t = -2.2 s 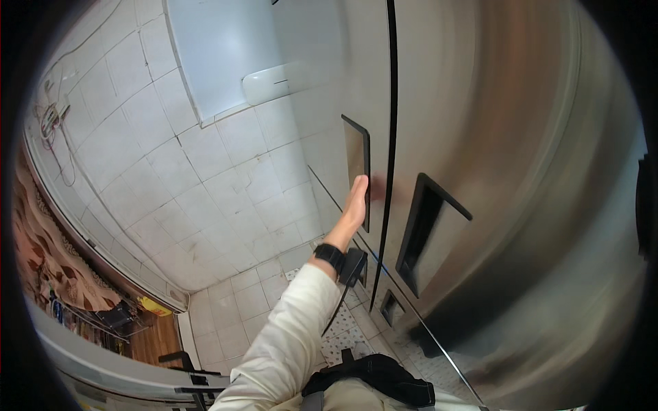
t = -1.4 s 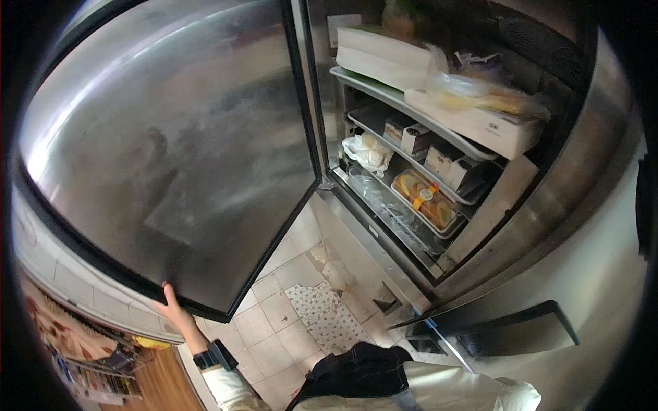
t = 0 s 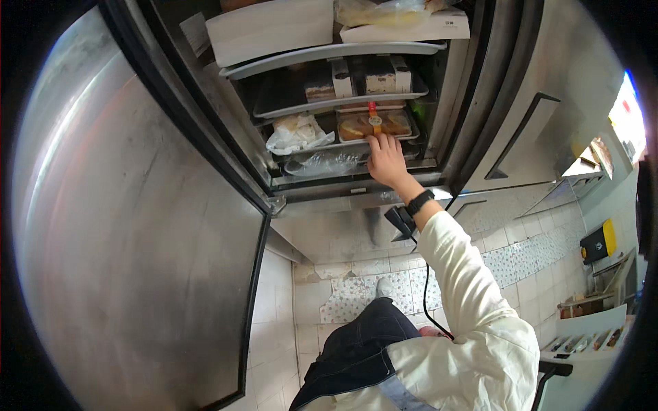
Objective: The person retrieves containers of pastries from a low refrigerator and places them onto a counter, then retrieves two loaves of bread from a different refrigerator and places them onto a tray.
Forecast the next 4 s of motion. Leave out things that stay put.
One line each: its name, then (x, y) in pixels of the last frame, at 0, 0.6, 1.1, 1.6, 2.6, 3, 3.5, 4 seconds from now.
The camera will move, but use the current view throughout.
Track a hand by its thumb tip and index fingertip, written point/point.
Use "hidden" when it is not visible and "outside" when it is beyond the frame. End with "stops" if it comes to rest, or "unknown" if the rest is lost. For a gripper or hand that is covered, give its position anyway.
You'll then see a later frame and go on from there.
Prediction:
steel refrigerator door (large, left-hinged): (139, 236) (134, 241) (145, 257) stops
metal tray of packaged pastries: (344, 134) (345, 140) (344, 170) (337, 172) stops
clear pastry box with red label: (371, 107) (371, 107) (371, 107) (385, 159) (336, 212) (323, 237) (320, 245) (323, 247)
left hand: outside/(167, 398) (169, 403)/(161, 408) (282, 281)/(286, 272) (342, 240)/(349, 231) (314, 254)/(326, 212) (296, 248)/(308, 221) (284, 248)/(302, 229) (285, 241)/(306, 229)
right hand: (374, 152)/(371, 132) (375, 157)/(374, 153) (385, 216)/(384, 210) (398, 192)/(398, 170) (353, 240)/(337, 193) (359, 285)/(335, 222) (338, 149)/(333, 128) (339, 132)/(338, 122)

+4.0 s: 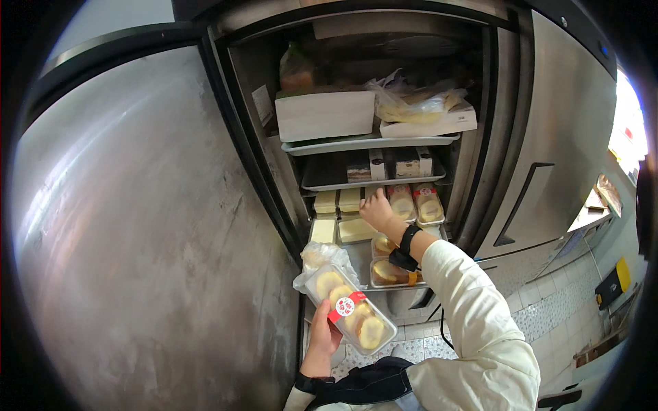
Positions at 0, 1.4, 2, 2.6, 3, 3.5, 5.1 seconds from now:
metal tray of packaged pastries: (365, 241) (365, 241) (365, 241) (365, 241) (365, 241) (365, 241) (375, 258)
clear pastry box with red label: (349, 308) (362, 311) (374, 322) (375, 351) (369, 347) (360, 352) (366, 403)
small clear box of pale cake: (374, 194) (362, 237) (346, 314) (359, 330) (350, 337) (343, 347) (345, 399)
left hand: (320, 298)/(338, 290) (336, 299)/(348, 289) (313, 310)/(359, 295) (327, 325)/(363, 319) (325, 328)/(356, 324) (319, 339)/(346, 333) (326, 399)/(341, 384)
right hand: (370, 209)/(369, 200) (392, 248)/(396, 240) (376, 340)/(365, 334) (379, 361)/(364, 343) (416, 304)/(414, 294) (411, 285)/(411, 280) (407, 282)/(410, 272)

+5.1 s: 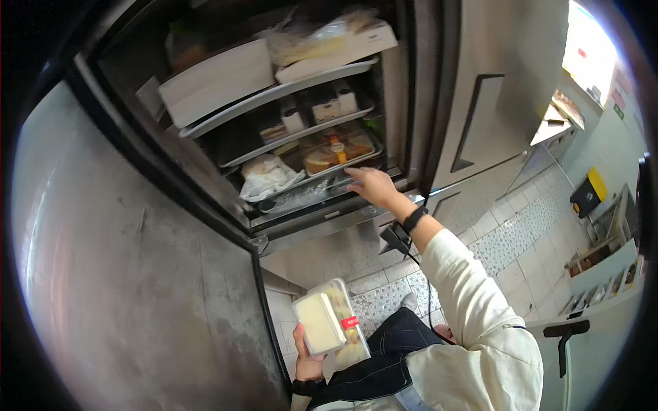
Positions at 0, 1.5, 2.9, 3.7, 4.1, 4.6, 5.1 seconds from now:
clear pastry box with red label: (343, 324) (552, 168) (525, 137) (521, 131) stops
small clear box of pale cake: (319, 324) (541, 167) (532, 132) (528, 127) stops
left hand: (299, 328)/(312, 309) (537, 155)/(536, 175) (519, 134)/(509, 135) (520, 130)/(518, 128) (527, 142)/(525, 141) (534, 179)/(531, 176) (545, 265)/(542, 264)
right hand: (349, 181)/(349, 171) (528, 315)/(525, 319) (532, 134)/(531, 136) (529, 124)/(529, 127) (530, 125)/(531, 128) (541, 98)/(541, 91) (534, 170)/(533, 176)

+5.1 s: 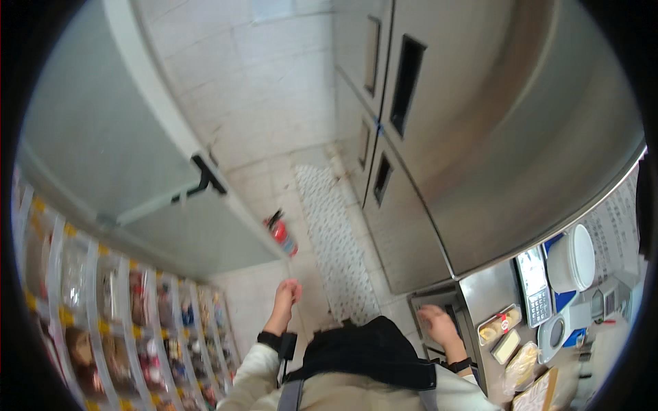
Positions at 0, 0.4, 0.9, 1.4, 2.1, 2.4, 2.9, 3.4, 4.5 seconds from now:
steel refrigerator door (large, right-hinged): (468, 92) (468, 92) (468, 92) (513, 120) (268, 107) (267, 151) (331, 249) (343, 337) (320, 346)
metal tray with plastic-covered bread: hidden hidden hidden hidden (429, 174) (429, 174) (429, 174) (429, 174) (442, 190)
left hand: (293, 282)/(296, 279) (312, 171)/(317, 165) (359, 69)/(361, 57) (353, 83)/(361, 83) (355, 81)/(359, 81) (355, 82)/(359, 82) (351, 83)/(356, 82) (347, 65)/(346, 69) (421, 173)/(432, 174)
right hand: (433, 318)/(422, 308) (392, 249)/(391, 240) (386, 167)/(385, 158) (373, 106)/(389, 114) (202, 177)/(189, 214) (215, 216)/(174, 221) (189, 289)/(158, 298) (183, 342)/(160, 351) (186, 370)/(165, 378)

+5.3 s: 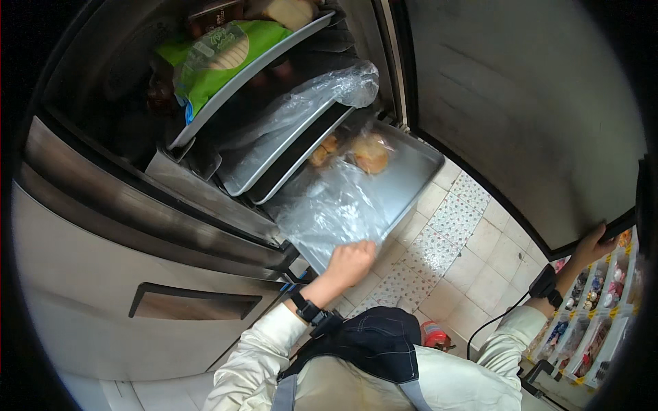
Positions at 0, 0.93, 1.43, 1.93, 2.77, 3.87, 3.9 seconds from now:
steel refrigerator door (large, right-hinged): (524, 113) (522, 101) hidden hidden (505, 185) (315, 196) (315, 196)
steel refrigerator door (small, left-hinged): (275, 325) (275, 325) (275, 325) (275, 325) (268, 337) (302, 376) (296, 381)
metal tray with plastic-covered bread: (355, 190) (344, 184) (327, 165) (319, 173) (319, 173) hidden hidden
left hand: (368, 251)/(364, 251) (361, 236)/(360, 236) (313, 198)/(309, 193) (322, 323)/(330, 314) (301, 313)/(298, 299) (358, 393)/(358, 383) (357, 400)/(358, 390)

